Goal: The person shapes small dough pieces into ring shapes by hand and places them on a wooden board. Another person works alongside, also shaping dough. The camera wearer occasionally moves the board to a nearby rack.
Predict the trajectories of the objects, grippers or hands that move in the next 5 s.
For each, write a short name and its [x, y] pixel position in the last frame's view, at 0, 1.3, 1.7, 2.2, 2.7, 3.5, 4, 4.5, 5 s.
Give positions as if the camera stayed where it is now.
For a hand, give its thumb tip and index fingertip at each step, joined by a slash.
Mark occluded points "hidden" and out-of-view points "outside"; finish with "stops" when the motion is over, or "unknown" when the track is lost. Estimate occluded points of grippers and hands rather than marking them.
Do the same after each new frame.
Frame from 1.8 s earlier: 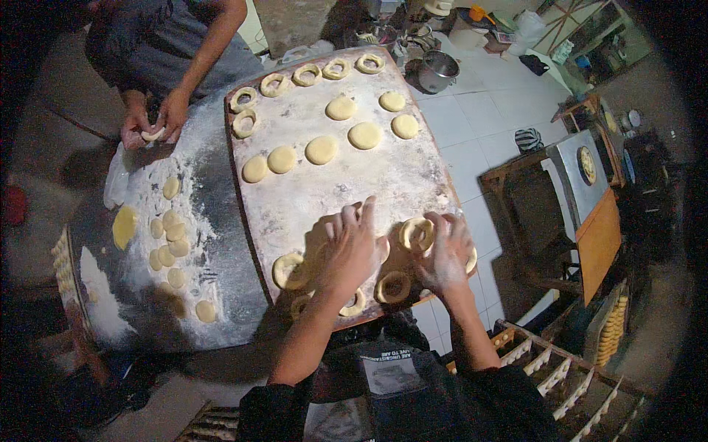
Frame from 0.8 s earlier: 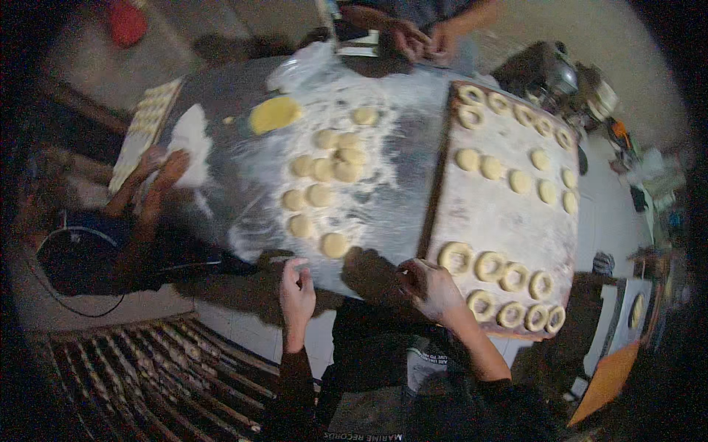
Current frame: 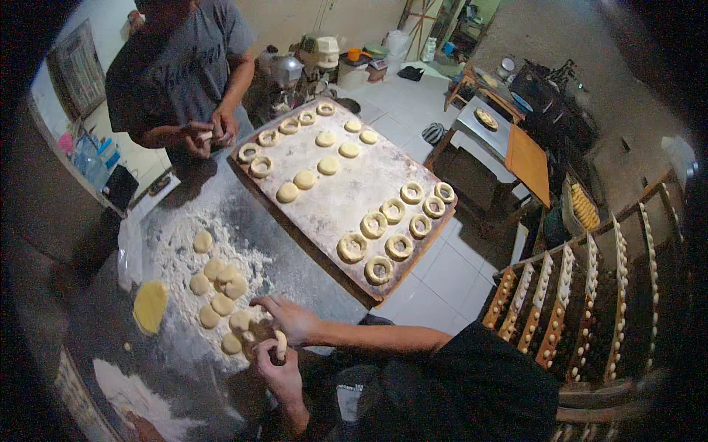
dough piece: [280, 345] [435, 167] [444, 161] [414, 177] [423, 177] stops
dough piece: [240, 320] hidden hidden hidden hidden [252, 330] [252, 322] [286, 288] [346, 207]
left hand: [284, 349]/[270, 343] [429, 161]/[422, 160] [433, 146]/[427, 149] [417, 179]/[395, 160] [419, 176]/[405, 158] [263, 340]/[250, 341] [259, 328]/[247, 324] [263, 290]/[249, 283] [320, 214]/[317, 206]
right hand: [269, 331]/[256, 307] [436, 165]/[428, 157] [449, 152]/[432, 144] [418, 183]/[419, 157] [422, 179]/[422, 152] [252, 326]/[248, 314] [250, 317]/[237, 287] [282, 263]/[268, 250] [341, 183]/[319, 190]

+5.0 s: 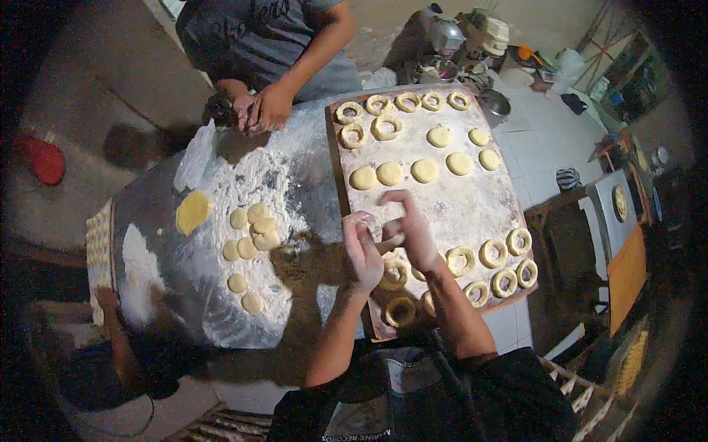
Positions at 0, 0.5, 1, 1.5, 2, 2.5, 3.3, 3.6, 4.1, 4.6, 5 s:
dough piece: [387, 244] [377, 209] [378, 236] stops
dough piece: [252, 302] [252, 302] [252, 302] [249, 295] [242, 306] [251, 305] [418, 235] [422, 228] [414, 222] [416, 229] [416, 229]
left hand: [365, 229]/[368, 217] [361, 198]/[336, 192] [366, 243]/[342, 210] [269, 315]/[259, 310] [256, 310]/[251, 304] [237, 295]/[245, 283] [402, 220]/[404, 218] [412, 210]/[411, 208] [408, 234]/[393, 198] [261, 292]/[251, 285] [243, 292]/[243, 286]
right hand: [398, 215]/[376, 205] [378, 202]/[390, 177] [384, 224]/[386, 192] [258, 300]/[253, 286] [254, 299]/[251, 266] [268, 293]/[261, 263] [421, 226]/[421, 211] [424, 216]/[417, 196] [429, 215]/[434, 190] [266, 275]/[262, 265] [236, 293]/[232, 274]

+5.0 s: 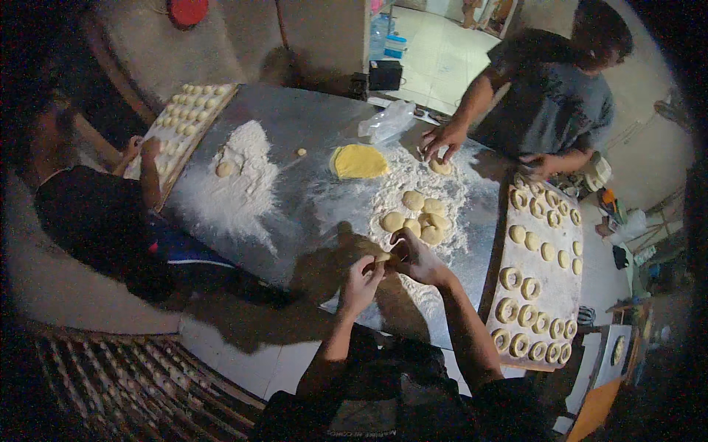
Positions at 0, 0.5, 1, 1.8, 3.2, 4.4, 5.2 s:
dough piece: [383, 257] [409, 267] [524, 289] [555, 284] [547, 296] stops
dough piece: [431, 234] [431, 234] [431, 234] [431, 234] [438, 236] [414, 266] [509, 304]
left hand: [381, 265]/[376, 259] [404, 265]/[399, 245] [512, 266]/[512, 263] [555, 274]/[553, 257] [433, 275]/[422, 254] [413, 273]/[411, 264] [496, 286]/[489, 280]
right hand: [390, 264]/[395, 244] [430, 270]/[422, 245] [539, 279]/[532, 260] [565, 276]/[568, 270] [446, 245]/[445, 228] [418, 257]/[434, 231] [524, 290]/[522, 268]

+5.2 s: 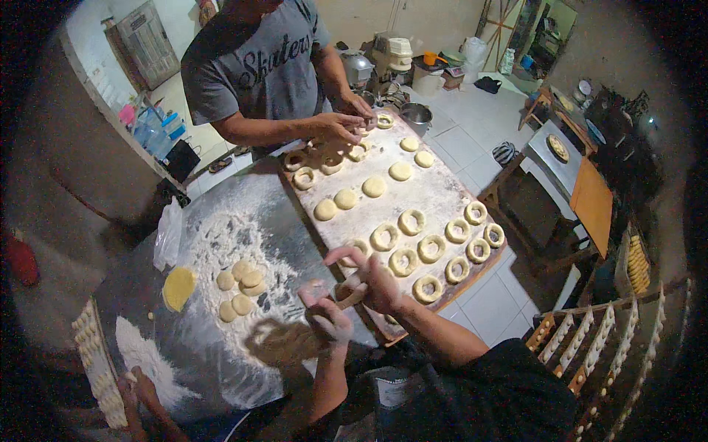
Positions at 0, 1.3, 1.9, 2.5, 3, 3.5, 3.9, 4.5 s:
dough piece: [350, 297] [433, 207] [437, 212] [437, 212] [437, 212] [437, 212] hidden hidden
dough piece: [242, 304] [242, 304] [242, 304] [245, 327] [261, 327] [398, 232] [456, 194] [452, 180]
left hand: [321, 296]/[322, 288] [426, 213]/[410, 188] [281, 320]/[265, 314] [253, 333]/[246, 327] [237, 341]/[229, 324] [381, 218]/[381, 217] [445, 177]/[441, 176] [450, 168]/[433, 159]
right hand: [338, 284]/[325, 261] [437, 203]/[439, 177] [275, 298]/[268, 288] [248, 329]/[236, 300] [256, 297]/[248, 291] [402, 207]/[387, 199] [465, 171]/[451, 168] [455, 165]/[458, 165]

